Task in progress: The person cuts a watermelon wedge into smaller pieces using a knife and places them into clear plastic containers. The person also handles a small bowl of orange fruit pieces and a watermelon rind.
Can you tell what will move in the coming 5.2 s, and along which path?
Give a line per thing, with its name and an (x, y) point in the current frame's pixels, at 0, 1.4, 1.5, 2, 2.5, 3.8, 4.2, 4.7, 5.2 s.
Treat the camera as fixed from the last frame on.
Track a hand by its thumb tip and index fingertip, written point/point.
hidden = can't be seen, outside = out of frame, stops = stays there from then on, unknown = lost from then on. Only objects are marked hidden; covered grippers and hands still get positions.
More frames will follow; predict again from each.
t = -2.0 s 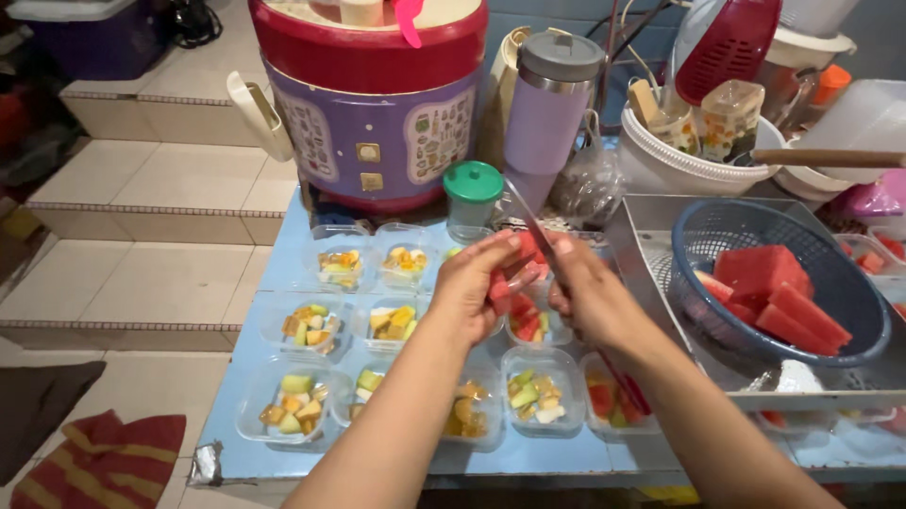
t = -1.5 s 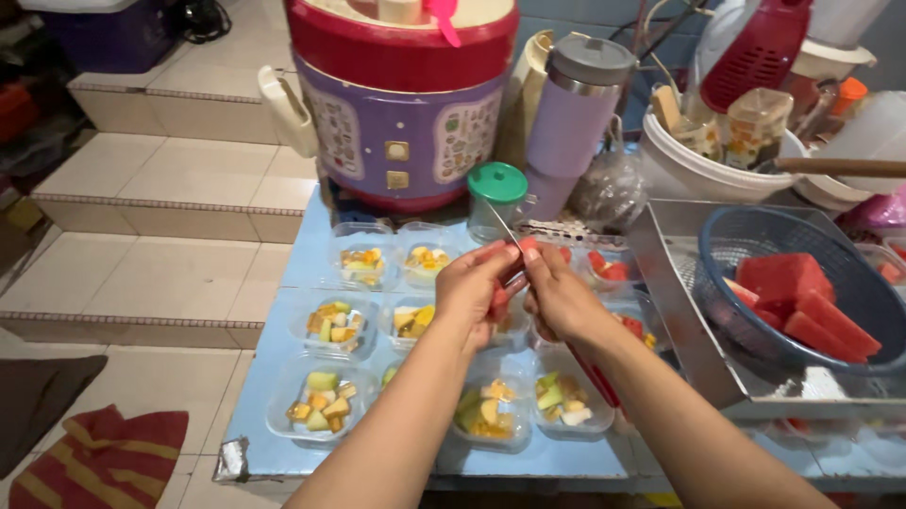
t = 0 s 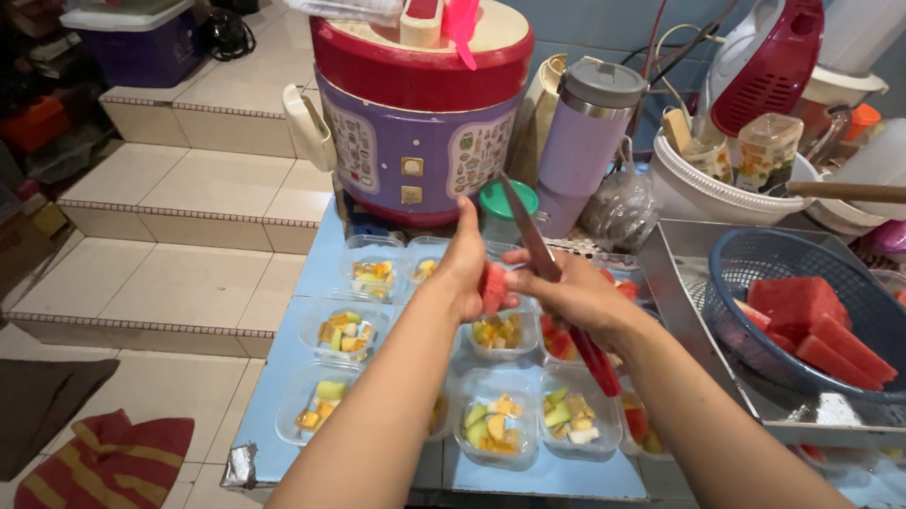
red-handled knife: (552, 276) (529, 304) (555, 320) (794, 267) hidden (497, 314) (534, 342) (732, 356) hidden
small watermelon chunk: (491, 287) (514, 305) (508, 314) hidden hidden hidden hidden hidden hidden
small watermelon piece: (752, 315) (752, 315) (752, 315) (779, 319) (803, 323) (482, 308) (479, 305) hidden hidden
flat watermelon slab: (852, 348) (852, 348) (852, 348) (852, 348) (852, 348) (852, 348) (852, 348) (852, 348) (886, 355)
left hand: (461, 198)/(520, 253) (515, 292)/(519, 305) (522, 295)/(521, 306) (622, 284)/(618, 291) (722, 322)/(715, 329) (483, 300)/(487, 304) (489, 286)/(496, 301) (538, 282)/(543, 285) (749, 314)/(730, 302)
right hand: (511, 273)/(511, 270) (531, 283)/(526, 298) (541, 282)/(537, 303) (747, 288)/(752, 292) (790, 311)/(809, 287) (492, 293)/(483, 292) (527, 288)/(518, 324) (690, 278)/(676, 303) (864, 344)/(895, 325)

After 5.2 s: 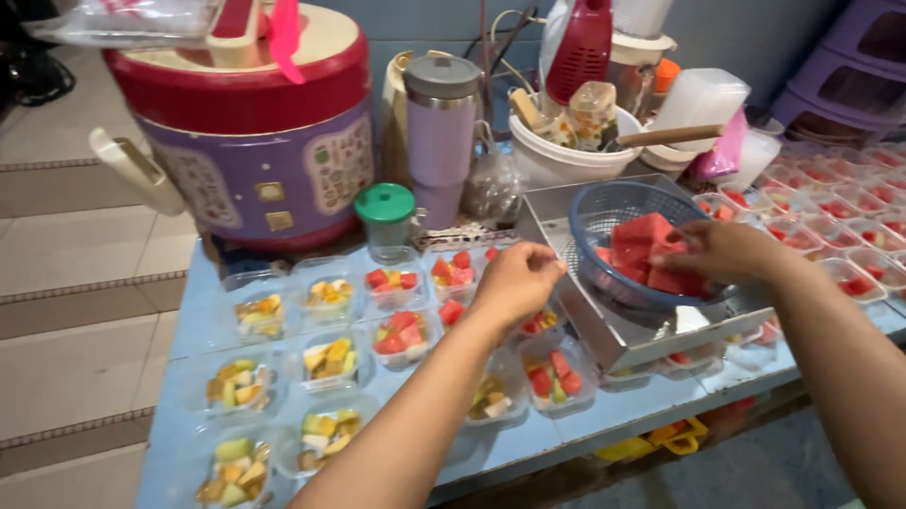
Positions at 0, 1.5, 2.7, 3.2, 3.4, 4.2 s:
red-handled knife: hidden (745, 217) (684, 269) (725, 262) (713, 260) (524, 381)
flat watermelon slab: (677, 269) (671, 231) (646, 214) (637, 233) (627, 263) (627, 263)
cut watermelon strip: hidden hidden hidden (711, 190) (694, 183) (457, 375)
left hand: (561, 265)/(550, 258) (658, 204)/(682, 216) (641, 196)/(647, 197) (643, 204)/(640, 208) (632, 185)/(640, 192) (463, 356)/(484, 356)
right hand: (659, 265)/(681, 242) (710, 189)/(695, 202) (667, 208)/(658, 229) (720, 207)/(696, 227) (710, 201)/(684, 234) (507, 347)/(480, 345)

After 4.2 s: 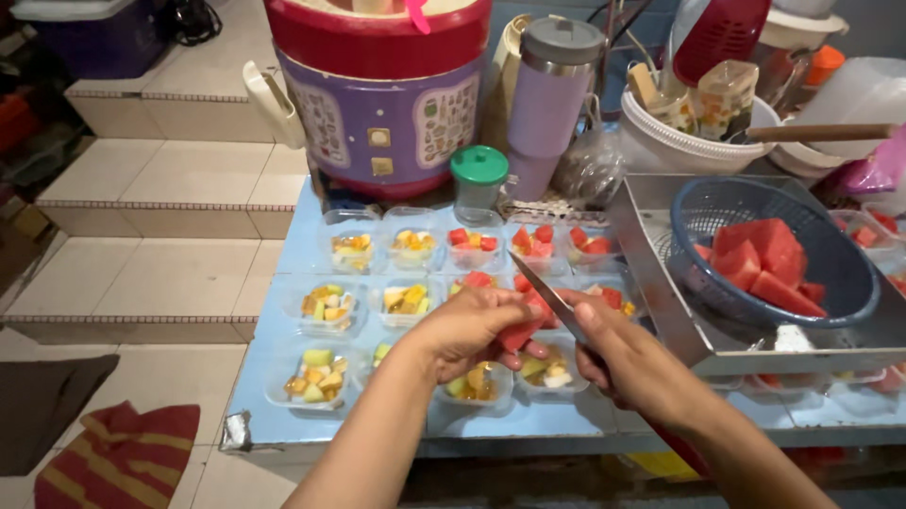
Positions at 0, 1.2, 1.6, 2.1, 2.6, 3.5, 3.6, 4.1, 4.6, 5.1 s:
red-handled knife: (587, 339) (575, 384) (562, 370) (748, 222) (755, 202) (824, 252) (822, 252) (804, 275) (817, 257) (624, 285)
flat watermelon slab: (738, 263) (738, 263) (738, 263) (738, 263) (728, 236) (772, 202) (770, 202) (755, 212) (722, 234) (560, 266)
cut watermelon strip: (521, 325) (530, 361) (537, 349) (528, 356) hidden hidden hidden hidden hidden hidden
left hand: (531, 306)/(549, 312) (539, 351)/(543, 355) (540, 331)/(546, 341) (591, 280)/(579, 276) (650, 257)/(645, 256) (761, 188)/(779, 194) (760, 188)/(778, 196) (743, 208)/(758, 213) (739, 192)/(757, 214) (565, 239)/(568, 232)
right hand: (577, 302)/(548, 300) (564, 349)/(544, 341) (563, 351)/(551, 337) (713, 243)/(729, 236) (721, 226)/(749, 212) (823, 203)/(791, 210) (818, 205)/(788, 213) (782, 215)/(783, 233) (811, 197)/(767, 219) (626, 232)/(606, 276)

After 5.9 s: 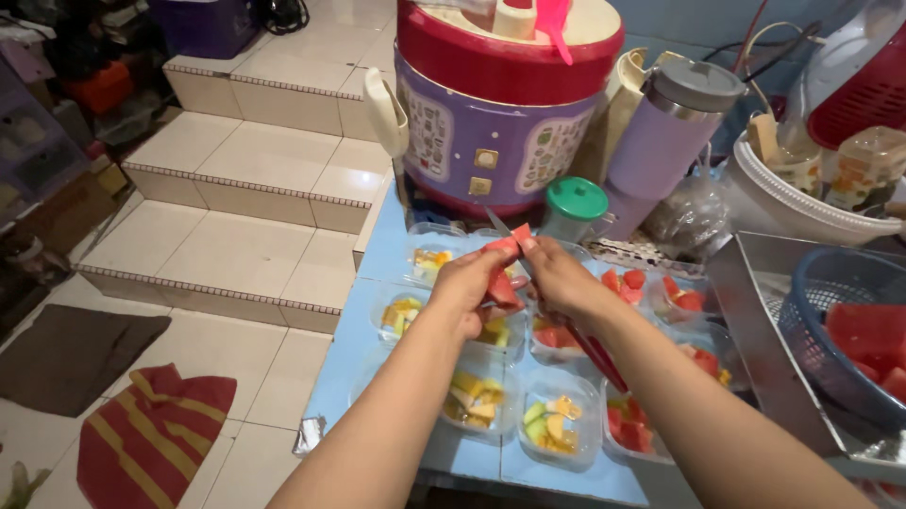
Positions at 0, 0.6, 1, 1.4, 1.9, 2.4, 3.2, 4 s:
red-handled knife: (552, 294) (524, 288) (536, 284) (570, 284) (564, 328) (521, 329) (532, 361) (583, 332)
flat watermelon slab: (504, 271) (487, 271) (500, 271) (493, 265) (501, 285) (497, 308) (479, 323) hidden
left hand: (505, 249)/(511, 250) (486, 241)/(495, 246) (506, 227)/(509, 245) (500, 254)/(500, 253) (501, 287)/(508, 272) (494, 304)/(497, 288) (475, 308)/(443, 283) (485, 288)/(476, 262)
right hand: (527, 241)/(519, 261) (507, 234)/(496, 259) (516, 234)/(510, 251) (556, 237)/(544, 267) (544, 285)/(513, 282) (515, 314)/(501, 296) (509, 315)/(486, 313) (571, 278)/(551, 307)

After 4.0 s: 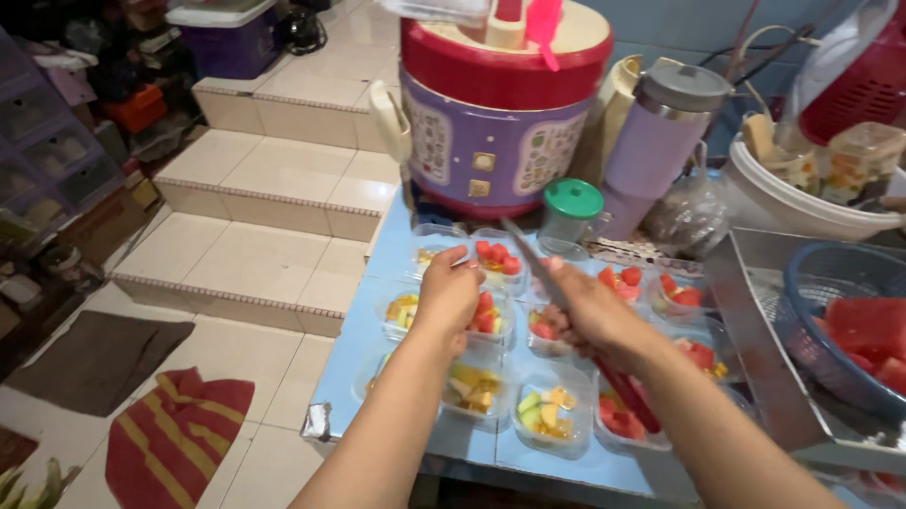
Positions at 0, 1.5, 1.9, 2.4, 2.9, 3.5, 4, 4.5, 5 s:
red-handled knife: (569, 311) outside outside outside outside outside outside outside hidden
thick watermelon wedge: hidden outside (883, 242) (898, 263) outside outside (896, 282) outside outside
left hand: (480, 271)/(473, 249) outside (880, 206)/(868, 220) (879, 215)/(879, 239) outside outside (886, 248)/outside outside (899, 265)/outside
right hand: (557, 260)/(541, 290) outside outside outside outside outside outside outside outside

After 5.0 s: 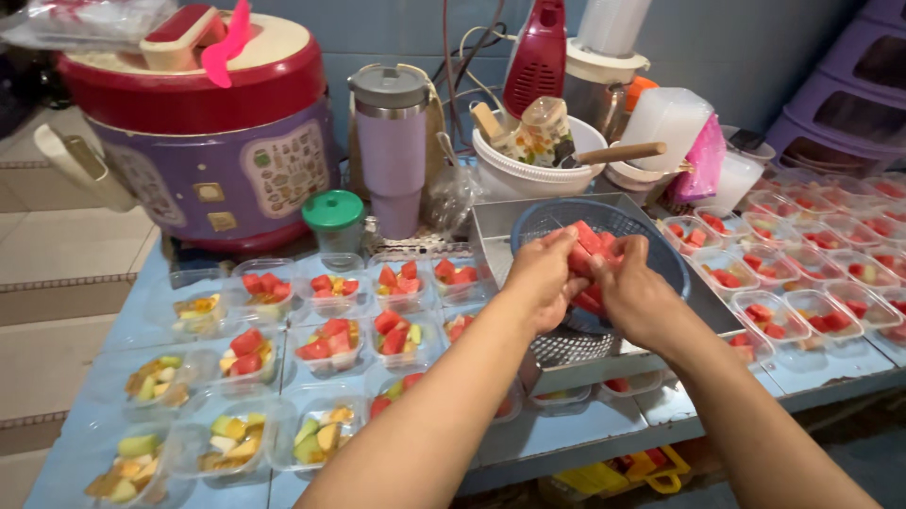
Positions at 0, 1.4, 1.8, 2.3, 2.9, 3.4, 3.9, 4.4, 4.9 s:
red-handled knife: hidden (639, 322) (660, 365) (333, 354) (260, 381) (288, 380) (312, 346) (360, 353) (377, 374)
thick watermelon wedge: (585, 249) (581, 283) (541, 309) (276, 322) (233, 352) (208, 376) (225, 361) (304, 363) (328, 378)
left hand: (570, 229)/(582, 231) (585, 283)/(591, 276) (553, 316)/(555, 316) (269, 319)/(297, 311) (222, 356)/(237, 354) (202, 348)/(209, 356) (205, 356)/(219, 328) (247, 353)/(251, 326) (246, 368)/(244, 353)
right hand: (598, 257)/(620, 251) (639, 268)/(617, 310) (641, 272)/(628, 295) (306, 305)/(309, 339) (224, 358)/(238, 350) (259, 348)/(273, 360) (257, 337)/(280, 346) (307, 371)/(326, 361) (321, 388)/(348, 382)

